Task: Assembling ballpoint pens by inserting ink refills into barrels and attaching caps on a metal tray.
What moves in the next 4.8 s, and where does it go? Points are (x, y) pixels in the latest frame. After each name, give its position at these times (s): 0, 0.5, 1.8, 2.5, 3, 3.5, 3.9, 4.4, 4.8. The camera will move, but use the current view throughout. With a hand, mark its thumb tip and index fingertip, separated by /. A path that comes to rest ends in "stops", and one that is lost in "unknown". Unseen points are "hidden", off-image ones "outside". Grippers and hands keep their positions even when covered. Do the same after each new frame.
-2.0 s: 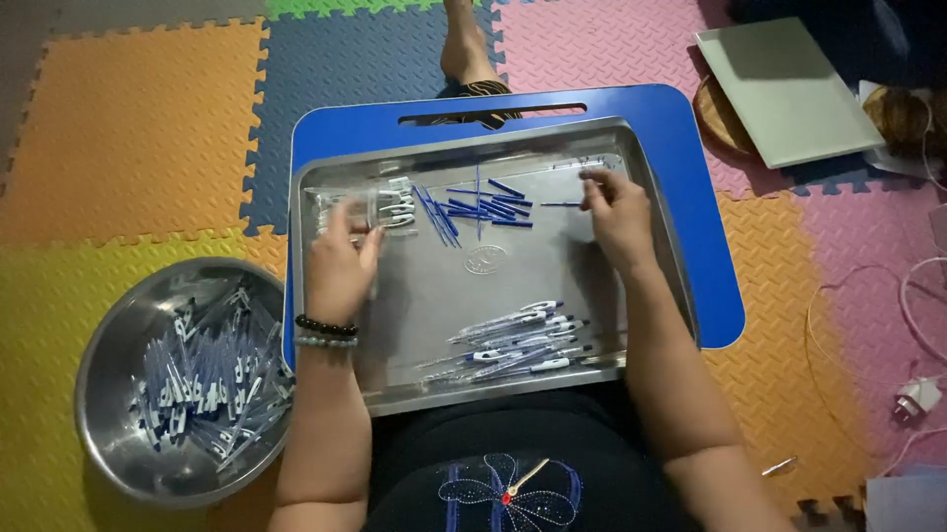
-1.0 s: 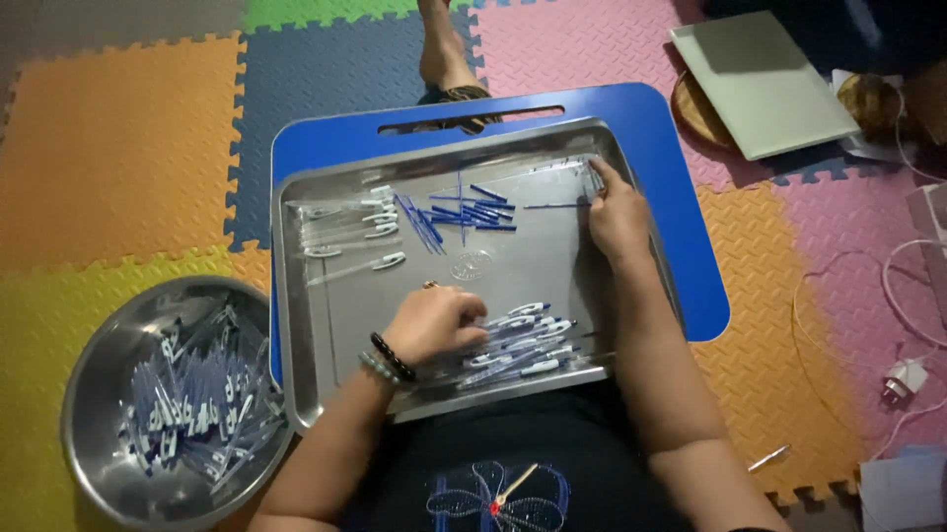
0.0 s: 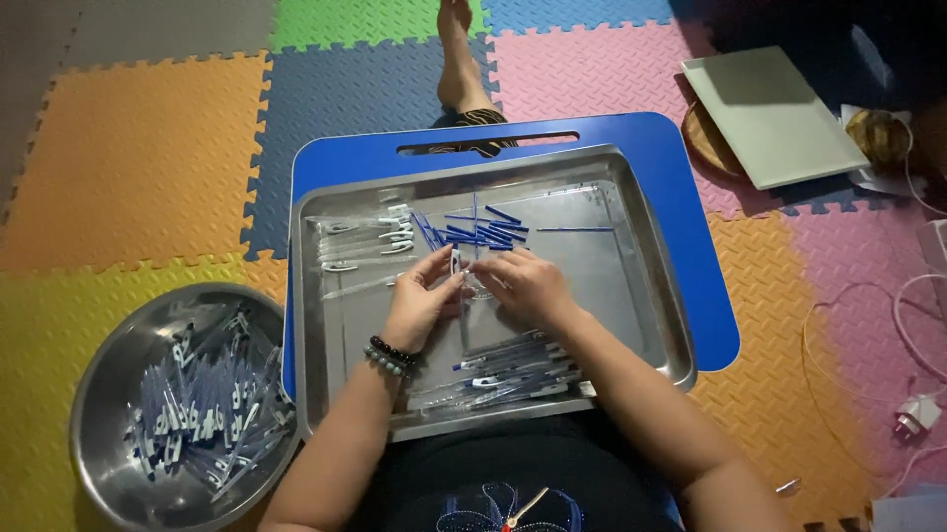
clear pen with white clip: (459, 284) (461, 278) (466, 279) (489, 310) (473, 311) (461, 300) (457, 301) (428, 283) (430, 270)
short blue pen tube: hidden hidden hidden (524, 242) (537, 219) (513, 238) (493, 255) (467, 277) (467, 277)
left hand: (459, 277)/(450, 246) (469, 294)/(456, 245) (471, 289)/(462, 254) (487, 324)/(500, 290) (473, 323)/(485, 268) (460, 312)/(469, 263) (460, 294)/(467, 257) (434, 266)/(448, 267) (416, 261)/(432, 256)
right hand: (483, 277)/(476, 267) (477, 278)/(474, 273) (491, 263)/(488, 255) (537, 217)/(530, 221) (557, 201)/(545, 201) (509, 228)/(512, 196) (492, 253)/(481, 251) (489, 263)/(477, 261) (485, 266)/(474, 254)

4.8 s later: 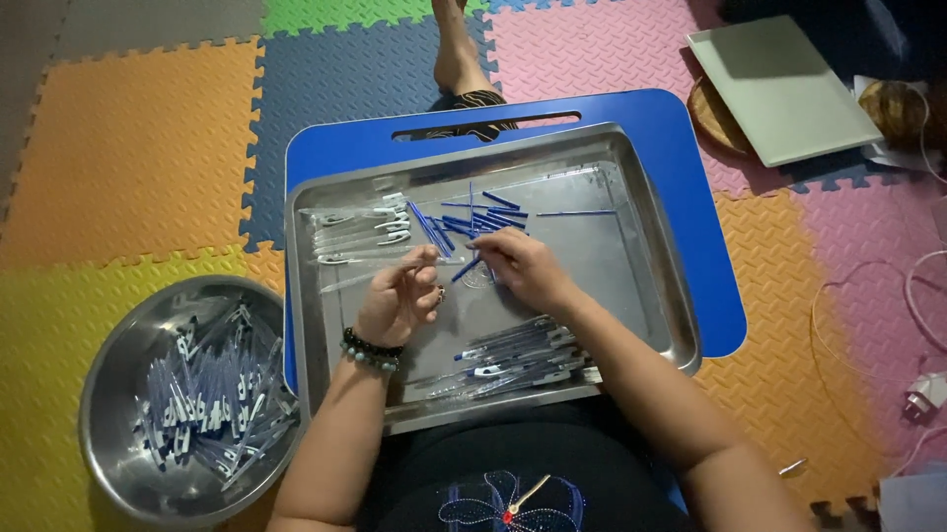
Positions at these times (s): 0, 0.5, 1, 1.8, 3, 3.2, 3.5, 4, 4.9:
clear pen with white clip: (429, 263) (430, 256) (426, 243) hidden hidden hidden hidden hidden hidden
clear pen with white clip: hidden hidden hidden hidden (463, 268) (463, 268) (466, 269) (468, 268) (489, 305)
thin blue ink refill: (481, 251) (487, 252) (489, 254) (491, 284) stops
left hand: (415, 254)/(431, 249) (440, 251)/(449, 242) (434, 243)/(436, 239) (485, 306)/(488, 299) (465, 272)/(459, 246) (467, 277)/(461, 248) (469, 280)/(461, 248) (477, 279)/(463, 251) (493, 313)/(498, 282)
right hand: (485, 258)/(474, 246) (471, 270)/(472, 271) (480, 272)/(470, 265) (594, 169)/(599, 153) (483, 260)/(477, 251) (479, 262)/(477, 254) (480, 263)/(476, 255) (478, 260)/(478, 258) (553, 192)/(542, 192)

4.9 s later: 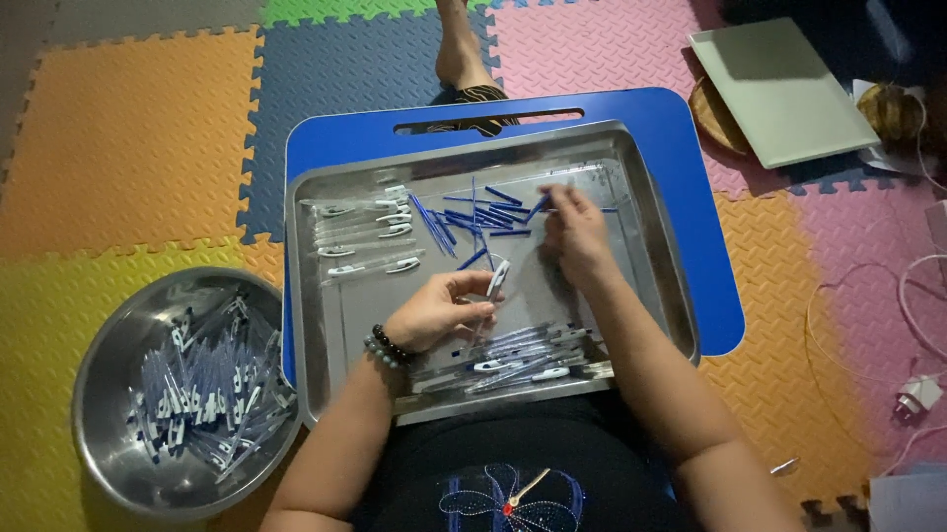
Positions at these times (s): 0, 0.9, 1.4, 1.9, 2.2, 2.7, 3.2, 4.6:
clear pen with white clip: (488, 300) (432, 261) (422, 260) (415, 261) (372, 244) (363, 234) hidden hidden
clear pen with white clip: hidden hidden hidden hidden hidden hidden (513, 336) (487, 313)
short blue pen tube: (537, 207) (523, 228) (515, 240) (515, 240) (515, 240) (515, 240) (515, 240) (527, 225)
left hand: (493, 308)/(498, 277) (426, 245)/(441, 248) (421, 249)/(439, 253) (415, 245)/(430, 250) (368, 230)/(339, 208) (384, 254)/(387, 229) (509, 343)/(502, 328) (454, 329)/(456, 306)
right hand: (554, 187)/(542, 188) (504, 253)/(498, 253) (490, 276)/(482, 272) (489, 281)/(474, 271) (555, 215)/(544, 196) (607, 204)/(612, 185) (568, 198)/(563, 190) (537, 236)/(538, 217)

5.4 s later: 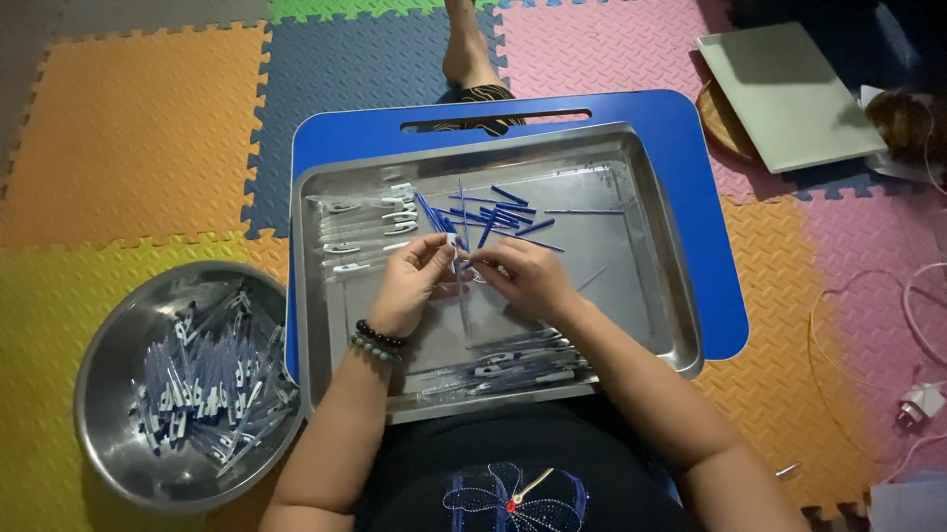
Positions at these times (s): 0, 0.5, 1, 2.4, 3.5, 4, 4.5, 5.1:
clear pen with white clip: (459, 278) (463, 280) (464, 280) (478, 305) (475, 300) (367, 223) hidden hidden
thin blue ink refill: hidden hidden hidden hidden (527, 220) (632, 164) (655, 169) (656, 175)
left hand: (449, 243)/(451, 238) (457, 245)/(456, 239) (465, 249)/(455, 244) (486, 283)/(487, 260) (486, 275)/(488, 271) (377, 228)/(382, 211) (429, 265)/(435, 257) (469, 331)/(473, 321)
right hand: (477, 267)/(474, 260) (474, 268)/(468, 263) (474, 270)/(471, 262) (524, 210)/(514, 197) (521, 226)/(513, 231) (620, 172)/(625, 169) (645, 173)/(639, 175) (644, 173)/(634, 174)

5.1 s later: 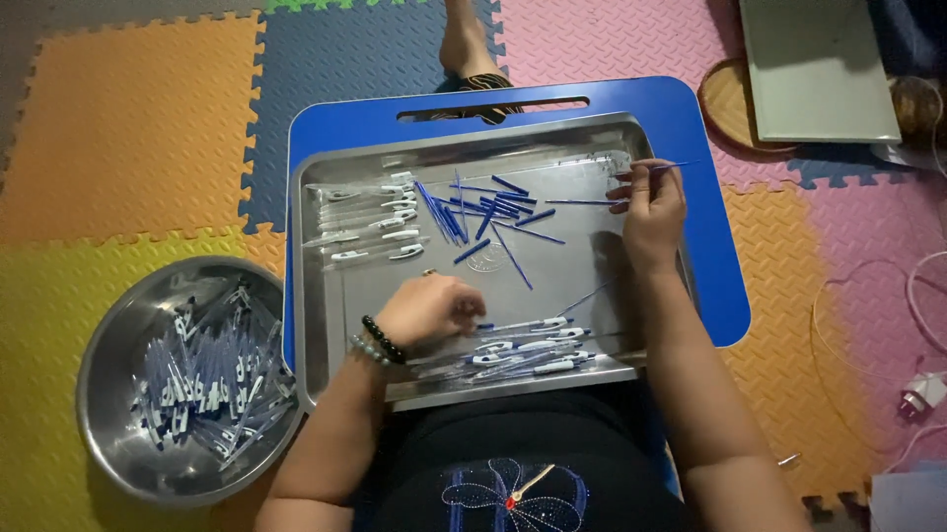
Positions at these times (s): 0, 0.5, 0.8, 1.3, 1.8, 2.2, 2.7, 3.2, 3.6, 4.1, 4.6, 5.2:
clear pen with white clip: (527, 327) (520, 312) (517, 310) (525, 307) (479, 258) (481, 262) (487, 263) (490, 266) (490, 267) (491, 267) (503, 282) (493, 297)
thin blue ink refill: (657, 167) (635, 187) hidden hidden hidden hidden hidden hidden hidden hidden hidden hidden
thin blue ink refill: hidden hidden hidden hidden (558, 182) (542, 222) (544, 232) (541, 241) (530, 263) (539, 204) hidden hidden
left hand: (469, 326)/(472, 315) (462, 332)/(464, 324) (464, 312)/(467, 316) (513, 318)/(515, 300) (478, 265)/(483, 239) (482, 268)/(482, 240) (490, 270)/(488, 242) (494, 271)/(487, 241) (492, 273)/(485, 242) (492, 270)/(491, 239) (504, 292)/(509, 263) (495, 295)/(501, 246)
right hand: (645, 165)/(635, 166) (633, 192)/(622, 178) (574, 291)/(566, 277) (581, 232)/(580, 219) (542, 188)/(527, 200) (525, 219)/(504, 236) (504, 254)/(508, 243) (497, 259)/(507, 245) (492, 259)/(498, 258) (511, 246)/(530, 199) (514, 239)/(515, 249) (541, 212)/(543, 195)

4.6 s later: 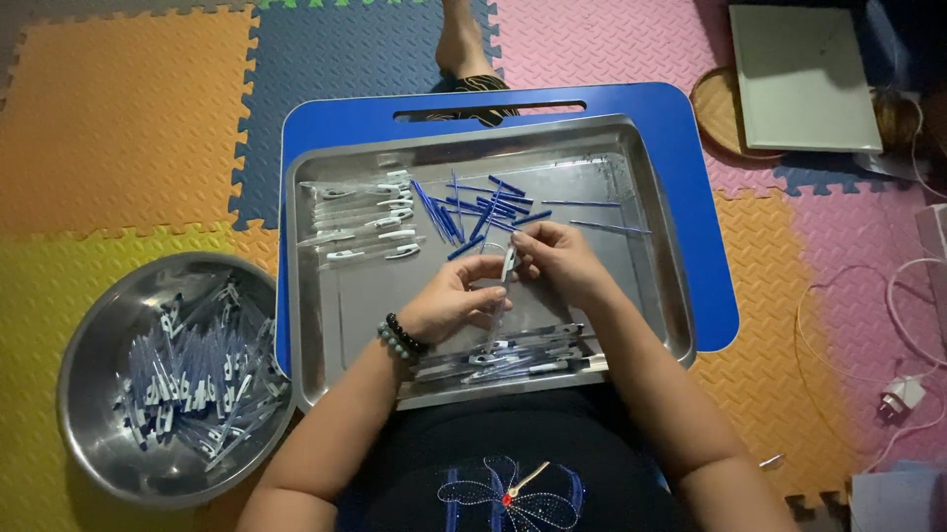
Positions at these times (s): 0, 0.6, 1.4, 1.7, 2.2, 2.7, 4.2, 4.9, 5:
clear pen with white clip: (503, 281) (493, 296) (471, 288) (473, 291) (370, 208) (373, 216) stops
thin blue ink refill: hidden hidden (516, 239) (526, 236) (656, 182) (658, 177) (541, 234) (544, 242) (544, 242)
left hand: (504, 292)/(509, 262) (496, 294)/(502, 245) (477, 268)/(488, 255) (481, 267)/(490, 256) (370, 216)/(336, 196) (469, 269)/(481, 254) (489, 263)/(490, 238) stops
right hand: (515, 239)/(515, 248) (543, 212)/(544, 196) (523, 229)/(510, 237) (536, 224)/(526, 226) (656, 180)/(648, 172) (661, 172)/(656, 162) (509, 251)/(513, 234) (502, 262)/(508, 247) (501, 262)/(506, 248)

